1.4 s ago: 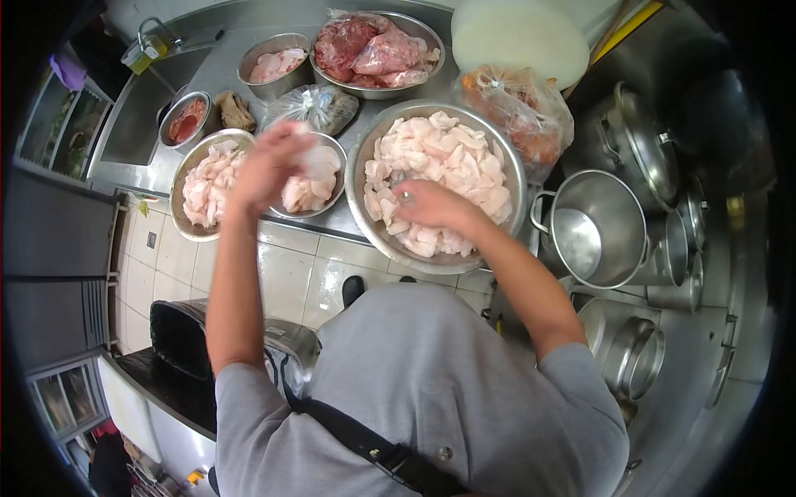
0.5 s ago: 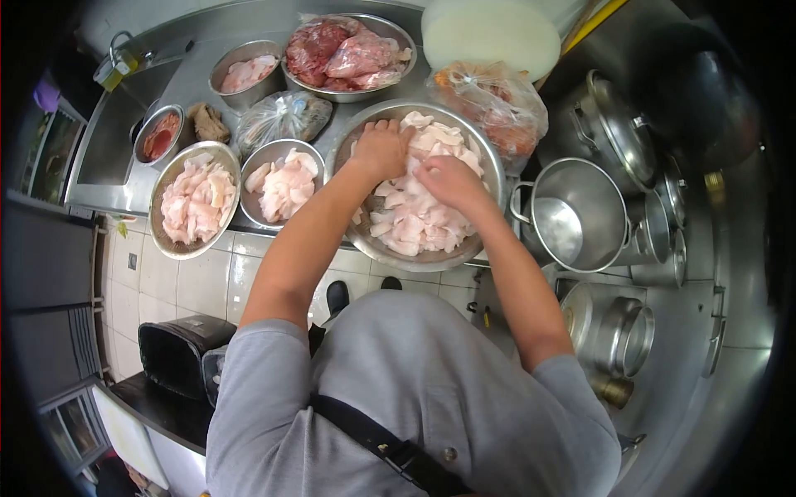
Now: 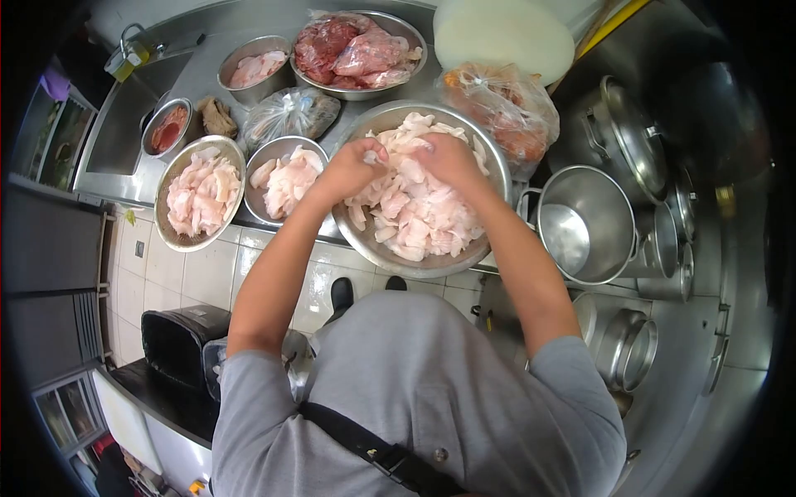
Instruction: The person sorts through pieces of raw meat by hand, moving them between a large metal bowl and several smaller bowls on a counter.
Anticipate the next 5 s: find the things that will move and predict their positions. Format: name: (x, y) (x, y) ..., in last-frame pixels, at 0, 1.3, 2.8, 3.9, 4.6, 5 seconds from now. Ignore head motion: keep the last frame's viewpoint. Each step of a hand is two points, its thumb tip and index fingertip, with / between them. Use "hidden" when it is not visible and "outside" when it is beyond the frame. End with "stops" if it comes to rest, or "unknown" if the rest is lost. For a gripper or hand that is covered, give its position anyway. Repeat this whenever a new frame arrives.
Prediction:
handful of pale raw meat slices: (374, 158) (376, 168) (369, 208) hidden hidden hidden
pale raw meat slice: hidden hidden hidden hidden (379, 152) (288, 173)
left hand: (383, 171)/(385, 158) (378, 167)/(387, 138) (379, 188)/(381, 175) (401, 148)/(404, 136) (386, 153)/(390, 131) (290, 155)/(282, 142)
right hand: (419, 153)/(423, 144) (431, 147)/(428, 148) (310, 127)/(312, 122) (438, 162)/(446, 149) (431, 165)/(440, 160) (431, 149)/(433, 149)

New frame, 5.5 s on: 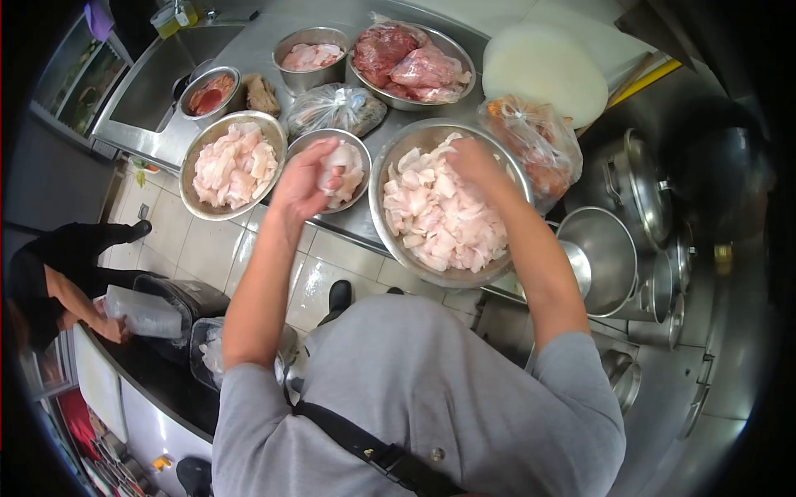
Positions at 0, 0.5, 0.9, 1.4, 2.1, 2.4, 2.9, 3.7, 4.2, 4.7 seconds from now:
pale raw meat slice: (445, 147) (330, 115) hidden hidden hidden hidden hidden hidden hidden hidden
pale raw meat slice: hidden hidden hidden hidden (467, 173) (463, 181) (421, 178) hidden hidden hidden
left hand: (327, 138)/(334, 144) (200, 139)/(193, 135) (265, 133)/(259, 121) (431, 196)/(425, 182) (439, 160)/(440, 158) (451, 167)/(466, 174) (416, 145)/(440, 151) (402, 191)/(408, 183) (410, 194)/(410, 184) (423, 216)/(426, 208)
right hand: (448, 156)/(451, 147) (329, 124)/(332, 129) (417, 121)/(416, 117) (461, 209)/(470, 189) (473, 179)/(475, 171) (470, 148)/(458, 145) (447, 157)/(443, 152) (439, 221)/(440, 212) (438, 220)/(440, 208) (478, 185)/(468, 180)

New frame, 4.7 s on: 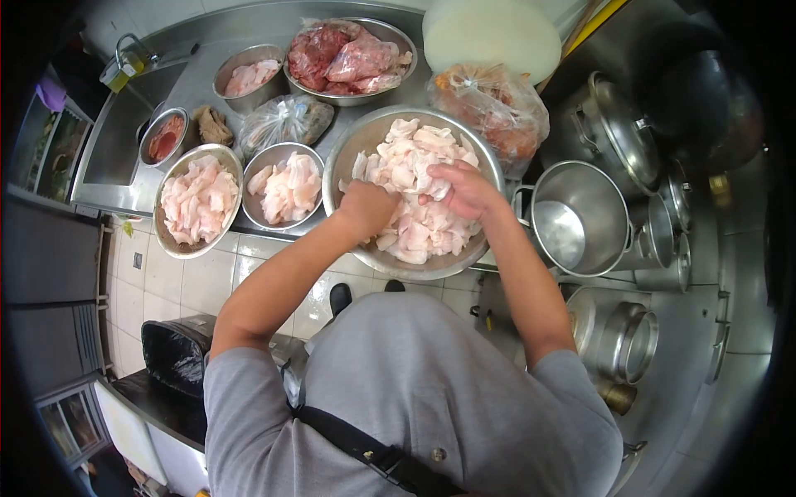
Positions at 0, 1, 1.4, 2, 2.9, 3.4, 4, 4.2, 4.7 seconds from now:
pale raw meat slice: (434, 184) (290, 136) (181, 186) hidden hidden hidden hidden hidden hidden
pale raw meat slice: hidden (215, 143) (155, 172) hidden hidden hidden hidden hidden hidden
pale raw meat slice: hidden hidden hidden hidden (380, 176) (267, 162) (194, 178) hidden hidden
pale raw meat slice: hidden hidden hidden hidden hidden hidden (396, 175) (371, 170) hidden
left hand: (384, 209)/(388, 200) (226, 166)/(228, 151) (162, 175)/(166, 174) (280, 163)/(284, 145) (385, 171)/(387, 157) (260, 149)/(262, 131) (191, 185)/(182, 166) (332, 181)/(333, 147) (404, 190)/(417, 159)
right hand: (430, 167)/(420, 163) (284, 134)/(279, 132) (185, 166)/(191, 154) (419, 157)/(417, 146) (437, 196)/(435, 188) (397, 208)/(400, 205) (402, 162)/(396, 171) (376, 155)/(374, 156) (427, 190)/(428, 179)

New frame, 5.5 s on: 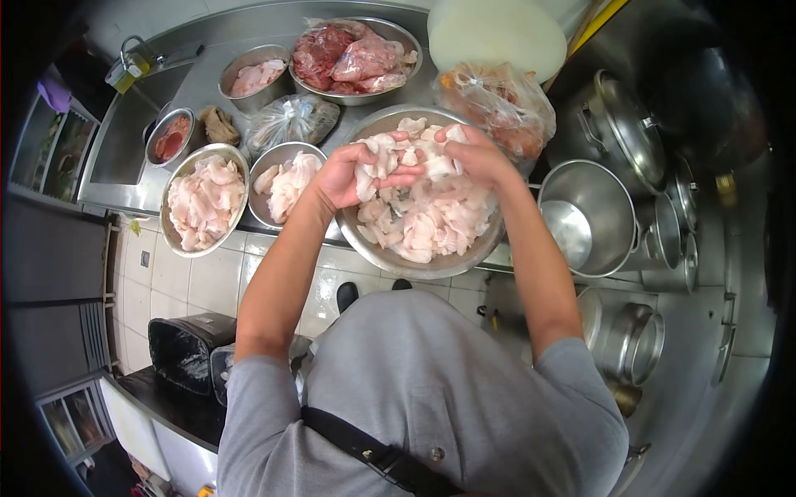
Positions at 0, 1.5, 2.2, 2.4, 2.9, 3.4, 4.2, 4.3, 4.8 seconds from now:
handful of pale raw meat slices: (379, 162) (229, 192) (182, 211) (181, 206) hidden hidden hidden hidden hidden
small pale raw meat slice: (453, 137) (249, 142) (328, 177) (263, 151) hidden hidden hidden hidden hidden
handful of pale raw meat slices: hidden hidden hidden hidden hidden (422, 145) (397, 158) (395, 157) hidden
left hand: (376, 154)/(410, 138) (229, 175)/(228, 162) (208, 219)/(198, 208) (201, 231)/(196, 219) (390, 178)/(394, 153) (419, 171)/(409, 141) (376, 146)/(410, 142) (365, 146)/(404, 139) (392, 183)/(390, 161)
right hand: (443, 149)/(435, 139) (239, 144)/(235, 136) (329, 183)/(345, 180) (268, 161)/(281, 167) (451, 158)/(464, 148) (431, 164)/(441, 135) (424, 166)/(420, 157) (432, 162)/(424, 151) (441, 200)/(443, 180)

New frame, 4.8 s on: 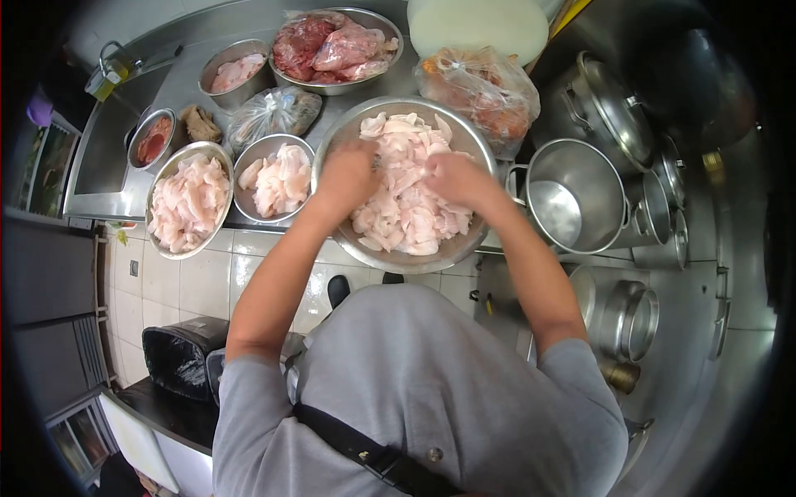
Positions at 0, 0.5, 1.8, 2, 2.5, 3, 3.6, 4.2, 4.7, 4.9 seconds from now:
pale raw meat slice: hidden hidden hidden hidden (371, 159) (274, 172) hidden hidden hidden hidden
left hand: (379, 169)/(376, 147) (378, 167)/(382, 159) (420, 170)/(420, 164) (420, 173)/(419, 168) (381, 153)/(381, 157) (268, 147)/(267, 143) (422, 198)/(423, 187) (388, 202)/(391, 197) (418, 201)/(419, 193) (432, 202)/(433, 189)
right hand: (430, 183)/(430, 164) (452, 191)/(453, 180) (444, 152)/(445, 134) (449, 152)/(450, 136) (431, 192)/(437, 183) (438, 191)/(442, 186) (460, 223)/(457, 208) (457, 215)/(457, 208) (464, 215)/(466, 208) (464, 195)/(464, 182)

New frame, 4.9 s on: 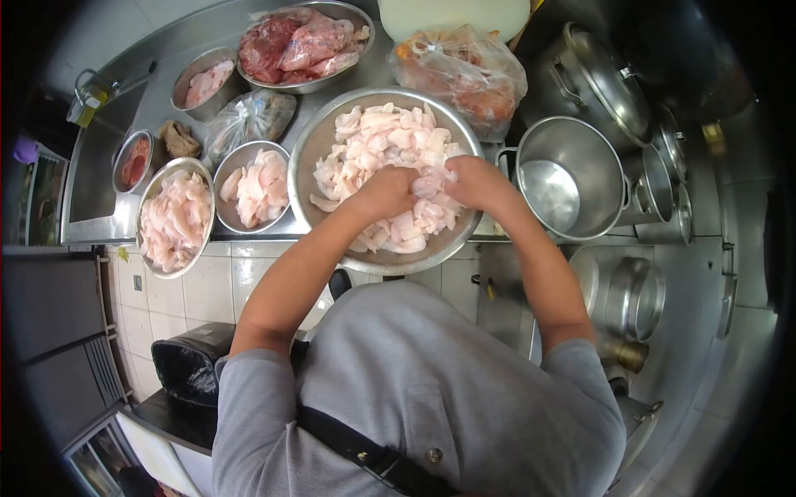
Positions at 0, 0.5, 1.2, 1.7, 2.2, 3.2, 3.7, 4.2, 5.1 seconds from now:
pale raw meat slice: hidden (401, 166) (325, 153) hidden hidden hidden hidden hidden hidden
pale raw meat slice: hidden (373, 171) (289, 218) (162, 208) hidden hidden hidden hidden hidden
pale raw meat slice: hidden hidden hidden hidden hidden hidden (351, 155) (354, 176) (351, 170)
left hand: (416, 196)/(416, 182) (391, 185)/(394, 186) (285, 197)/(295, 183) (175, 201)/(161, 190) (388, 191)/(386, 185) (368, 168)/(364, 155) (345, 137)/(357, 136) (351, 153)/(355, 153) (345, 146)/(353, 146)
right hand: (448, 186)/(448, 172) (403, 184)/(396, 182) (328, 143)/(325, 147) (367, 193)/(370, 190) (420, 186)/(419, 175) (390, 163)/(397, 162) (382, 131)/(387, 136) (389, 138)/(395, 131) (399, 149)/(400, 140)

